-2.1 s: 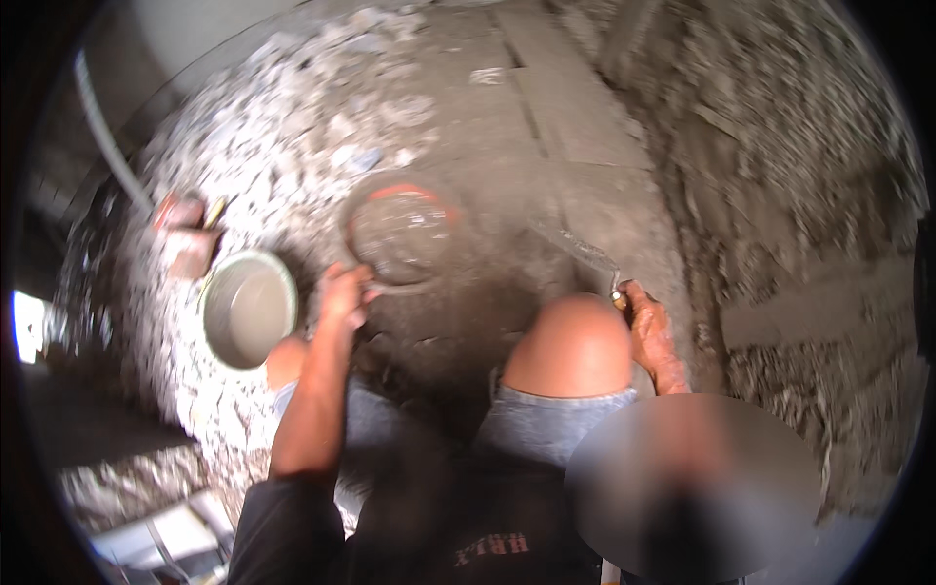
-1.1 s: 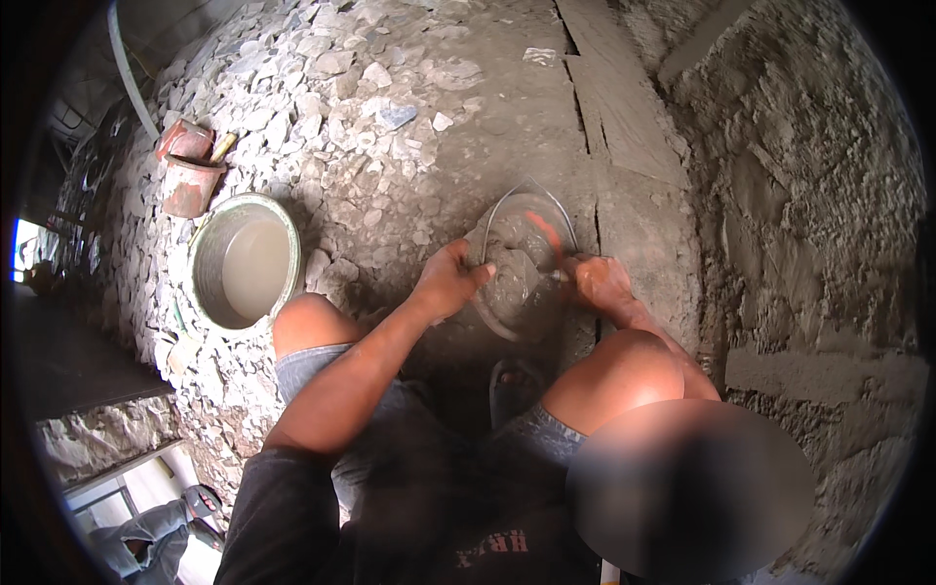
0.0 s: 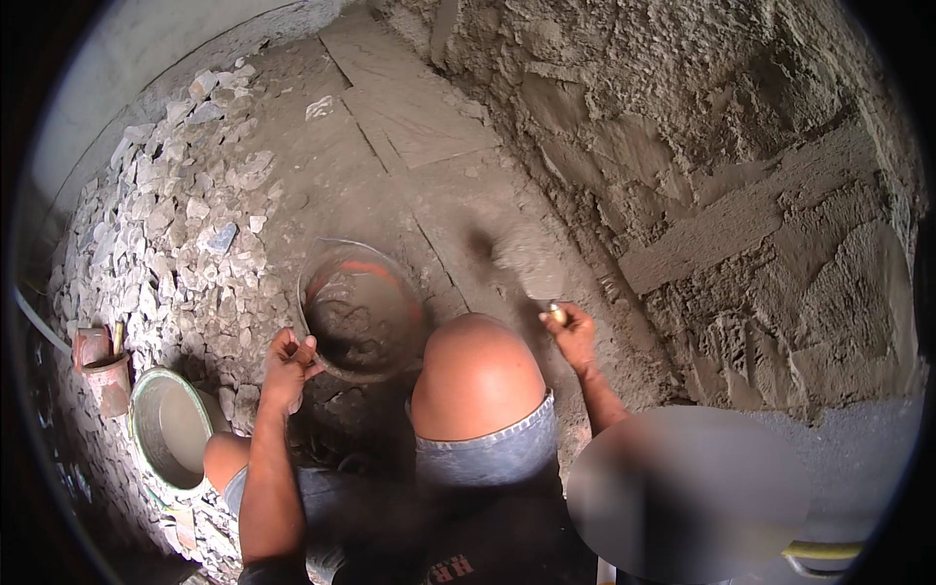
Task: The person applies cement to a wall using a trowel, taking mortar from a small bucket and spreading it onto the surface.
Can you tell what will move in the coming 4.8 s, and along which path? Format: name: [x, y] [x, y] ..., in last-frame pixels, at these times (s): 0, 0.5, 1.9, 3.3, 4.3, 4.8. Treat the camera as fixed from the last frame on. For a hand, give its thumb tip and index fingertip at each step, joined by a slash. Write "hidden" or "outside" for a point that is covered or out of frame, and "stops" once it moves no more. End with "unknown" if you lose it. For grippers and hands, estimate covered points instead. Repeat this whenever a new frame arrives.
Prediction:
steel trowel with wooden handle: [543, 275] [614, 247] [700, 244] [701, 210] [408, 299] [405, 333]
left hand: [312, 338]/[301, 348] [312, 340]/[300, 347] [312, 339]/[298, 348] [313, 343]/[299, 347] [339, 337]/[330, 328] [334, 334]/[325, 330]
right hand: [545, 315]/[548, 312] [613, 284]/[613, 297] [691, 297]/[698, 302] [705, 257]/[705, 268] [458, 265]/[454, 265] [445, 337]/[453, 332]

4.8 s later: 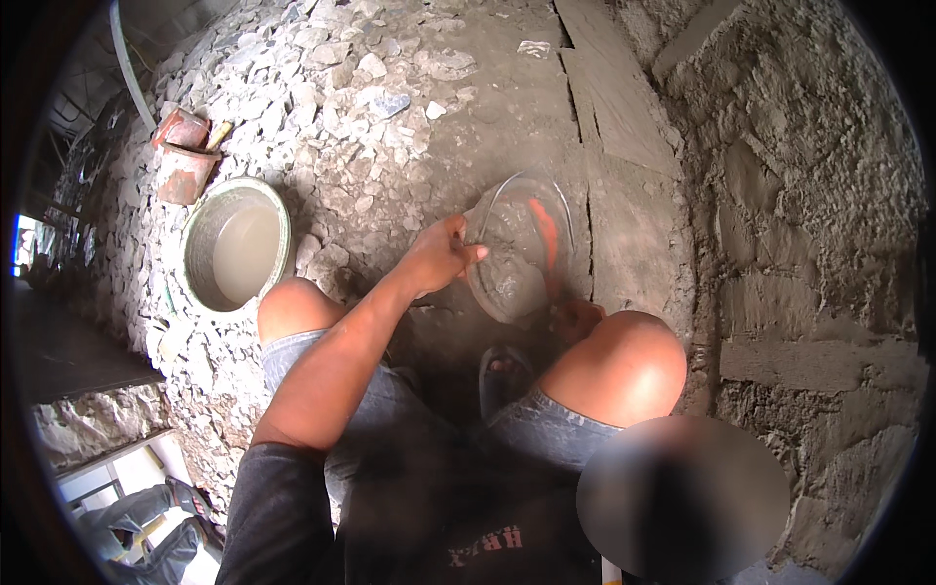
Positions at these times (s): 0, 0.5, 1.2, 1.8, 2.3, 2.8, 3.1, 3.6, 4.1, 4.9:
steel trowel with wooden handle: [522, 288] [545, 250] [761, 307] [841, 311] [882, 353] [808, 249] [867, 267] [703, 273] [721, 298] [825, 341]
left hand: [482, 253]/[472, 244] [468, 247]/[451, 240] [456, 246]/[439, 241] [456, 245]/[441, 238] [455, 245]/[437, 240] [456, 246]/[438, 239] [455, 244]/[437, 239] [448, 244]/[429, 239] stops
right hand: [556, 313]/[563, 313] [573, 314]/[578, 303] [737, 347]/[739, 351] [829, 356]/[819, 366] [844, 392]/[835, 400] [803, 287]/[800, 295] [842, 315]/[842, 319] [693, 323]/[700, 323] [712, 325]/[716, 329] [797, 384]/[795, 387]

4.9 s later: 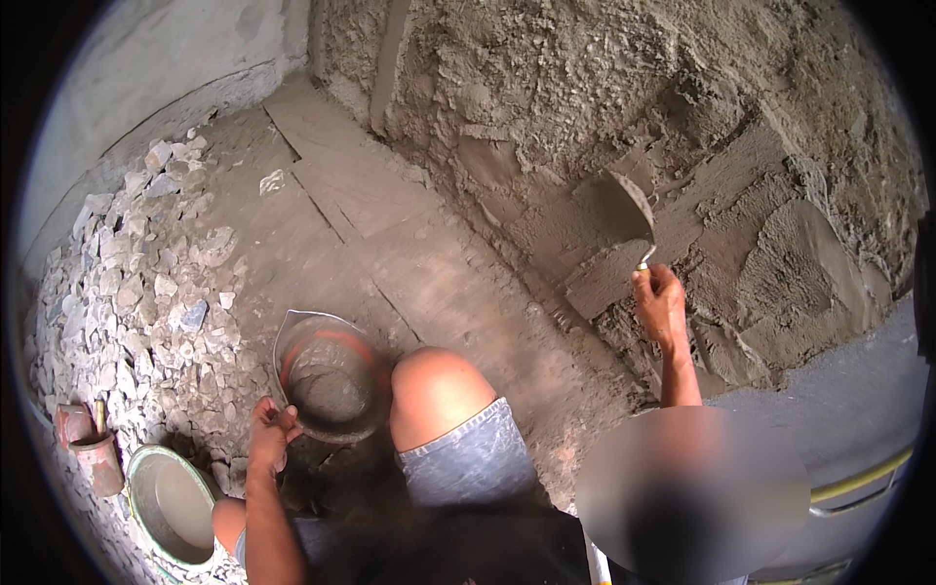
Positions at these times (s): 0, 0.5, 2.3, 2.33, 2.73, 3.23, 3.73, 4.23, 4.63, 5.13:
steel trowel with wooden handle: [636, 222] [634, 198] [376, 354] [375, 368] [374, 384] [417, 286] [648, 180] [516, 186] [557, 180] [619, 163]
left hand: [293, 409]/[280, 410] [292, 410]/[280, 415] [328, 392]/[318, 396] [329, 392]/[318, 397] [323, 394]/[313, 396] [304, 393]/[293, 407] [305, 400]/[292, 409] [309, 397]/[295, 408] [305, 402]/[291, 412] [312, 398]/[298, 405]
right hand: [639, 275]/[643, 275] [651, 261]/[657, 255] [409, 333]/[416, 329] [408, 341]/[416, 337] [416, 379]/[425, 371] [474, 300]/[483, 289] [672, 207]/[674, 223] [511, 230]/[525, 227] [562, 223]/[571, 225] [643, 198]/[647, 209]

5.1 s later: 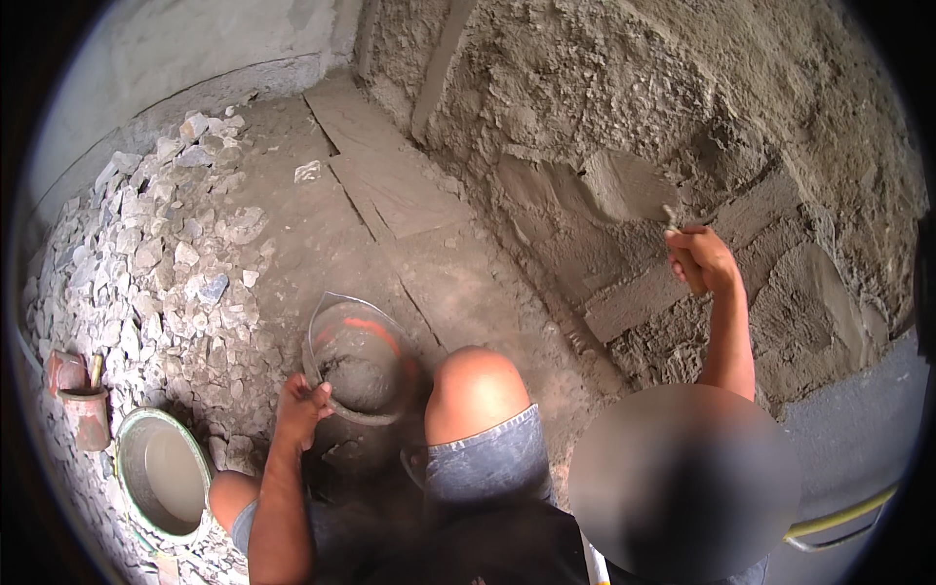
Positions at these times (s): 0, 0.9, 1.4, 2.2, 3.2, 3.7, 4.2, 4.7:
steel trowel with wooden handle: [648, 197] [550, 215] [589, 197] [589, 252] [527, 293] [485, 295] [496, 255] [395, 279]
small mortar-coated orange bucket with wire handle: [363, 361] [355, 364] [356, 364] [357, 362] [351, 369] [350, 369] [362, 362] [347, 376]
left hand: [328, 385]/[313, 391] [318, 389]/[302, 394] [319, 388]/[303, 392] [321, 389]/[306, 392] [304, 395]/[292, 396] [304, 397]/[293, 399] [315, 389]/[302, 393] [304, 406]/[296, 405]
right hand: [666, 232]/[668, 243] [542, 248]/[547, 245] [591, 233]/[597, 233] [589, 287]/[586, 296] [522, 318]/[527, 318] [482, 321]/[484, 321] [482, 292]/[486, 288] [401, 310]/[413, 303]

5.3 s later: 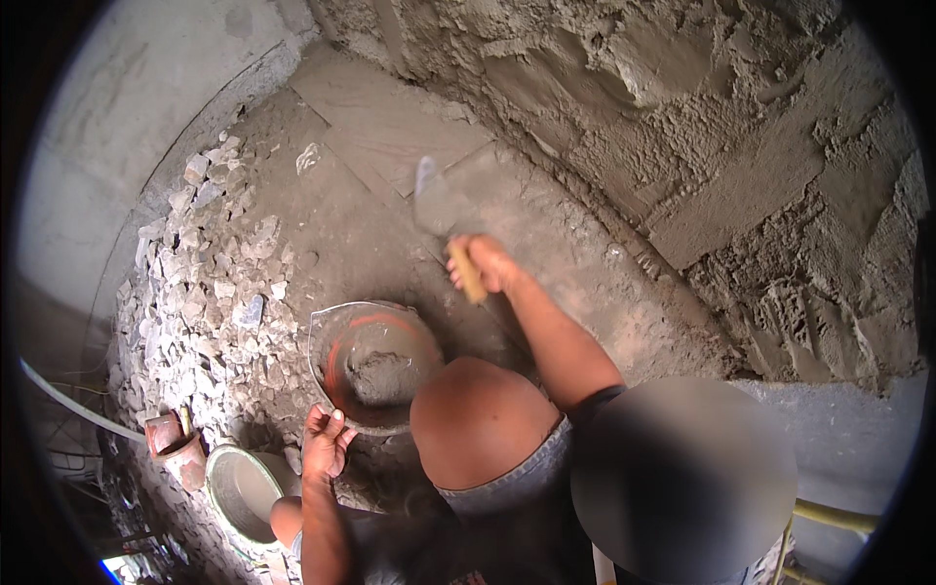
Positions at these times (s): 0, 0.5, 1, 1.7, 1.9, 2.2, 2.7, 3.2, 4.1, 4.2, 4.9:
steel trowel with wooden handle: [433, 214] [570, 251] [596, 276] [484, 197] [247, 273] [363, 86] [462, 298] [441, 342] [366, 246] [360, 179] [542, 250]
small mortar-coated orange bucket with wire handle: [377, 369] [377, 367] [380, 367] [386, 360] [384, 361] [389, 358] [393, 359] [411, 358] [377, 344] [374, 348] [383, 339]
left hand: [336, 411]/[328, 416] [338, 411]/[329, 417] [338, 409]/[330, 416] [351, 399]/[339, 405] [348, 400]/[336, 408] [355, 396]/[343, 405] [380, 380]/[376, 370] [399, 378]/[393, 368] [354, 383]/[344, 388] [350, 386]/[343, 391] [360, 373]/[351, 366]
right hand: [450, 241]/[449, 256] [585, 269]/[576, 282] [626, 300]/[636, 303] [538, 226]/[555, 217] [304, 276]/[332, 251] [422, 123]/[424, 134] [505, 299]/[526, 290] [470, 319]/[475, 320] [424, 232]/[447, 221] [419, 160]/[437, 171] [603, 280]/[612, 278]

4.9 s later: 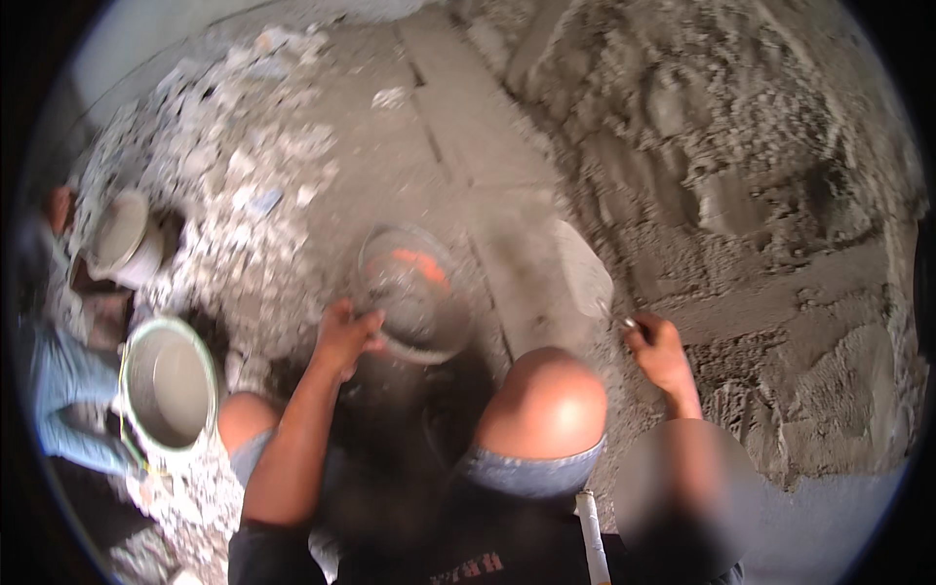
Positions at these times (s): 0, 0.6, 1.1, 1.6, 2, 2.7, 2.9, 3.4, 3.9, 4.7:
steel trowel with wooden handle: [592, 287] [408, 300] [420, 301] [421, 308] [416, 324] [633, 166] [798, 227] [696, 291] [732, 196] [735, 279]
left hand: [378, 314]/[361, 304] [378, 314]/[371, 286] [385, 308]/[372, 289] [386, 314]/[381, 299] [375, 302]/[369, 302] [351, 291]/[334, 302] [352, 294]/[334, 306] [356, 308]/[340, 309] [357, 304]/[350, 301] [357, 303]/[347, 300]
right hand: [628, 328]/[632, 329] [446, 280]/[447, 282] [456, 300]/[457, 300] [451, 305]/[452, 303] [445, 335]/[452, 346] [660, 210]/[657, 214] [809, 252]/[802, 258] [678, 341]/[684, 337] [739, 234]/[747, 231] [730, 314]/[730, 318]

